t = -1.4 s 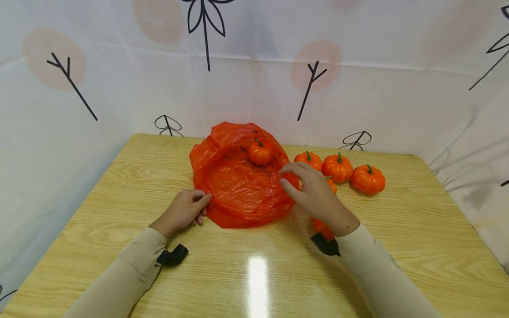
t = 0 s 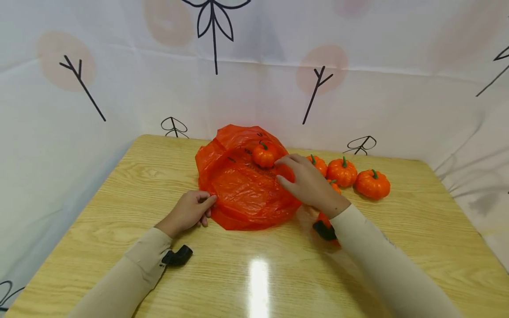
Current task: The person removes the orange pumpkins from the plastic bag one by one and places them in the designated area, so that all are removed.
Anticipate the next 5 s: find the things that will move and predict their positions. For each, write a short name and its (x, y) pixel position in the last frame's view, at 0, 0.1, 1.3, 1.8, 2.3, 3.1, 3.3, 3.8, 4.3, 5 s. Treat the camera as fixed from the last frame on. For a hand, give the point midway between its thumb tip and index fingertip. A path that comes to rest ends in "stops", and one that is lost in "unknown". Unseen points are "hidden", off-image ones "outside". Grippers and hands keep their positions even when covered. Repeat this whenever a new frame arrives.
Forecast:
small orange pumpkin: (265, 155) (265, 155) (263, 155) (263, 155) (262, 155) (263, 156) (262, 156) (254, 166) (248, 174) (247, 176)
right hand: (282, 171) (280, 170) (269, 154) (269, 151) (268, 153) (270, 152) (269, 154) (261, 159) (255, 175) (252, 179)

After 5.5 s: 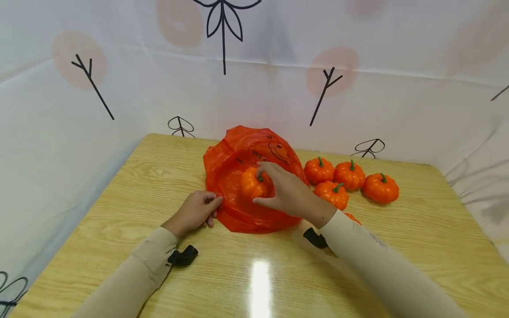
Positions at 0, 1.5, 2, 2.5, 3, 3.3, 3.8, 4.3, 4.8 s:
small orange pumpkin: (255, 184) (276, 208) (285, 209) (292, 209) (290, 214) (289, 216) stops
right hand: (262, 190) (286, 217) (292, 214) (303, 218) (299, 220) (295, 222) stops

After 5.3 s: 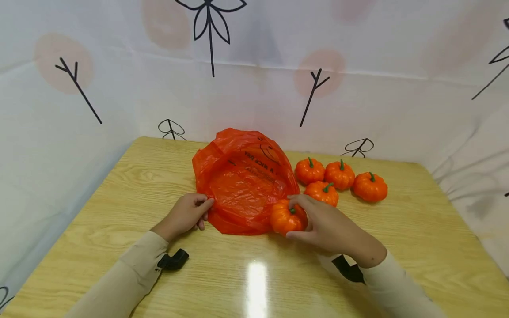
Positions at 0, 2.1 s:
small orange pumpkin: (287, 217) (353, 198)
right hand: (295, 223) (358, 201)

